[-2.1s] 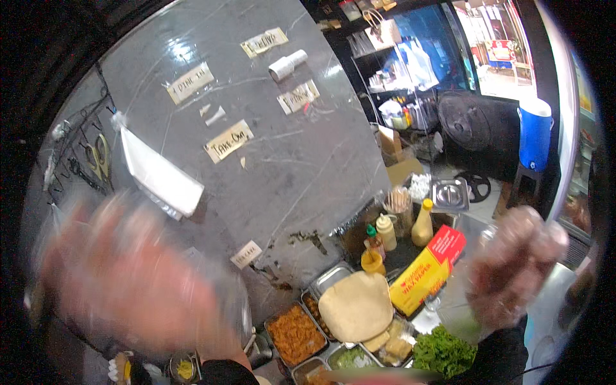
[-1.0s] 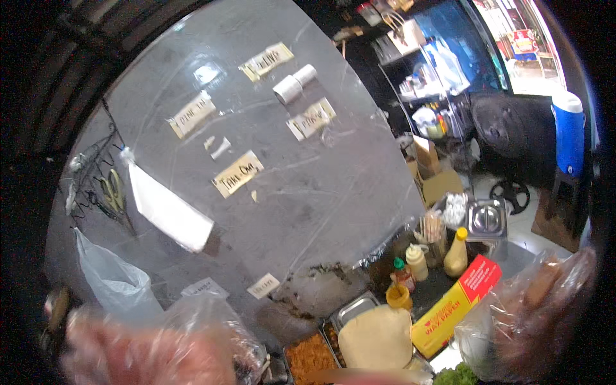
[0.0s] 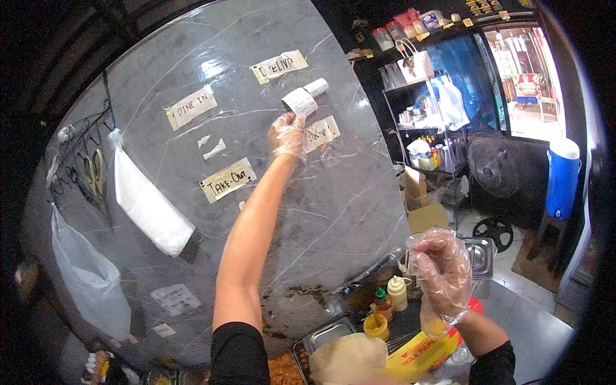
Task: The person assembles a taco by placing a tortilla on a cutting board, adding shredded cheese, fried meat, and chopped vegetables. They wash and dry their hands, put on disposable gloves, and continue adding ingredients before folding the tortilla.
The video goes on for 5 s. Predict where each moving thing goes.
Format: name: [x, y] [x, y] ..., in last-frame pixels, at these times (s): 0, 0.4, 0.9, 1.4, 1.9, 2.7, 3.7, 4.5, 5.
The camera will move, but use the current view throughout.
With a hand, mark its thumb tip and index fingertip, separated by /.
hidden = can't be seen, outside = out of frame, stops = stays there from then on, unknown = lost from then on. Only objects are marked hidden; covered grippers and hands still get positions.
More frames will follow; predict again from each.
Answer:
right hand: [415, 259]/[418, 250] [416, 259]/[418, 250] [423, 261]/[425, 251] [429, 261]/[431, 252] [430, 261]/[433, 251] [434, 261]/[436, 251] stops

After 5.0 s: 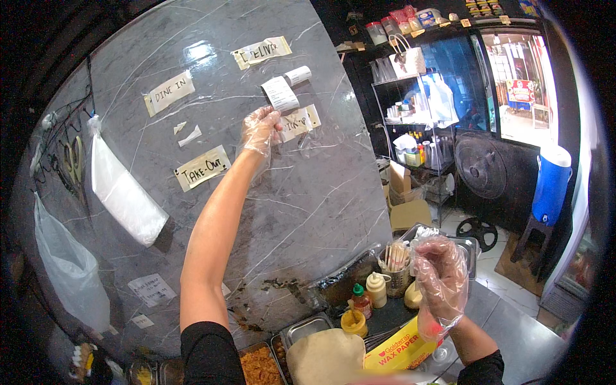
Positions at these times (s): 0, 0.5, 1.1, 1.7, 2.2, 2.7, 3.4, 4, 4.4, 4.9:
left hand: [279, 113]/[279, 110] [279, 113]/[278, 110] [279, 112]/[279, 110] [278, 111]/[279, 109] [275, 111]/[279, 114] [273, 110]/[278, 115] [276, 107]/[280, 111] [277, 107]/[281, 112] [263, 114]/[267, 126] unknown
right hand: [417, 263]/[419, 251] [417, 263]/[421, 251] [417, 264]/[420, 252] [421, 265]/[425, 251] [424, 265]/[428, 252] [426, 266]/[429, 252] [431, 267]/[434, 252] [432, 268]/[437, 253] [433, 274]/[434, 261] outside

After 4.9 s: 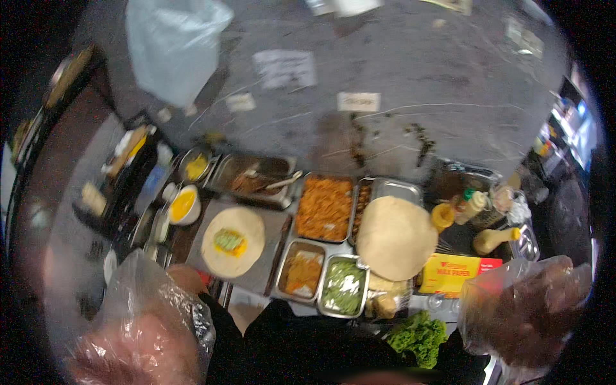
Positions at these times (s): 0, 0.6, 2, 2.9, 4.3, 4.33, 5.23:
left hand: [154, 320]/[155, 296] [98, 321]/[95, 314] [104, 129]/[103, 130] [128, 139]/[126, 136] [193, 221]/[196, 210] [200, 224]/[203, 214] unknown
right hand: [518, 320]/[531, 312] [176, 319]/[181, 318] [204, 215]/[209, 210] [249, 274]/[258, 272] [336, 296]/[345, 285] [335, 300]/[343, 288] unknown

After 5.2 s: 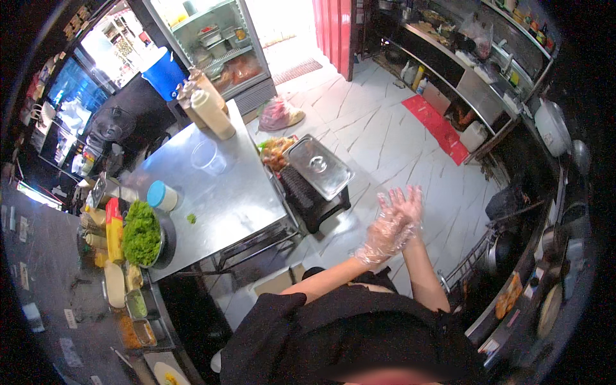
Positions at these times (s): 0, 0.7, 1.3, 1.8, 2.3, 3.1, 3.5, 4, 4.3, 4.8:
left hand: [405, 230]/[403, 210] [430, 109]/[428, 106] [297, 34]/[296, 33] [232, 28]/[224, 22] [168, 50]/[158, 56] [131, 92]/[136, 107] [145, 111]/[153, 118] [115, 149]/[118, 156] [100, 175]/[101, 182] [66, 250]/[69, 255]
right hand: [417, 187]/[405, 184] [449, 142]/[443, 142] [406, 93]/[407, 95] [347, 67]/[347, 69] [328, 67]/[329, 68] [213, 71]/[218, 74] [162, 105]/[167, 108] [126, 141]/[129, 140] [114, 169]/[115, 169] [96, 190]/[99, 190]

